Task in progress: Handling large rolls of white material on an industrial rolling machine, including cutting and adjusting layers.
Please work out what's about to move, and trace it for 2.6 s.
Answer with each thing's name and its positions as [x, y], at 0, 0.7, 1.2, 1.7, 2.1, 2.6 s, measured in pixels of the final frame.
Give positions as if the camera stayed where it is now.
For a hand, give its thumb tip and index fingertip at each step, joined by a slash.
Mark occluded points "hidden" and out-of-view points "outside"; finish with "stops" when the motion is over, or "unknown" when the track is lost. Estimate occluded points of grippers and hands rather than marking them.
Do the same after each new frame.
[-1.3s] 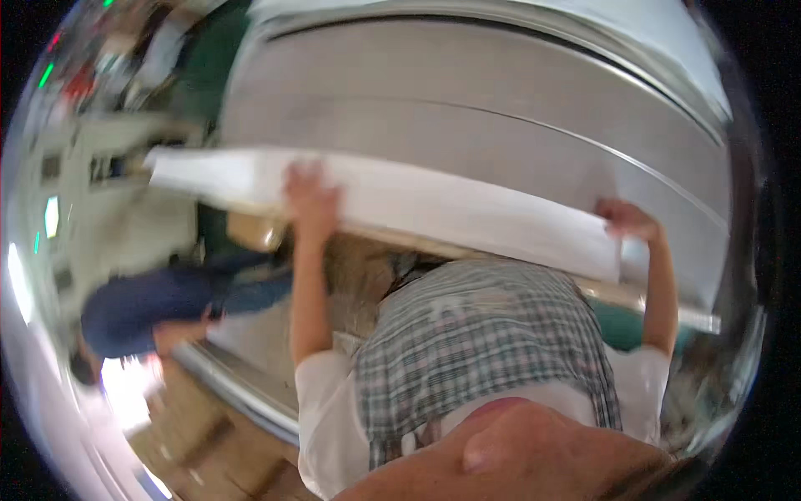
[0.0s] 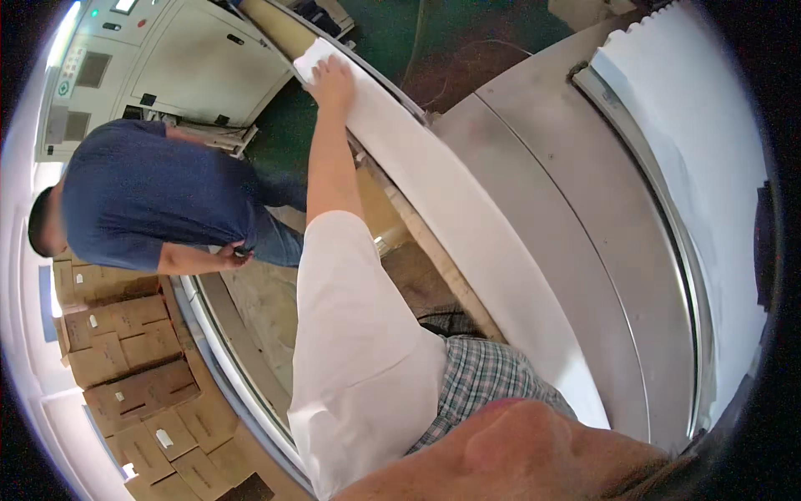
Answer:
long roll of white material: [448, 200] [465, 218] [460, 220] [449, 193] [417, 160] [371, 108]
left hand: [344, 69]/[331, 62] [443, 148]/[440, 144] [481, 251]/[484, 227] [500, 241]/[501, 211] [524, 315]/[546, 271] [506, 309]/[531, 286]
right hand: [592, 451]/[599, 423] [593, 435]/[598, 410] [605, 464]/[609, 444] [594, 426]/[596, 405] [542, 315]/[540, 292] [597, 316]/[596, 304]

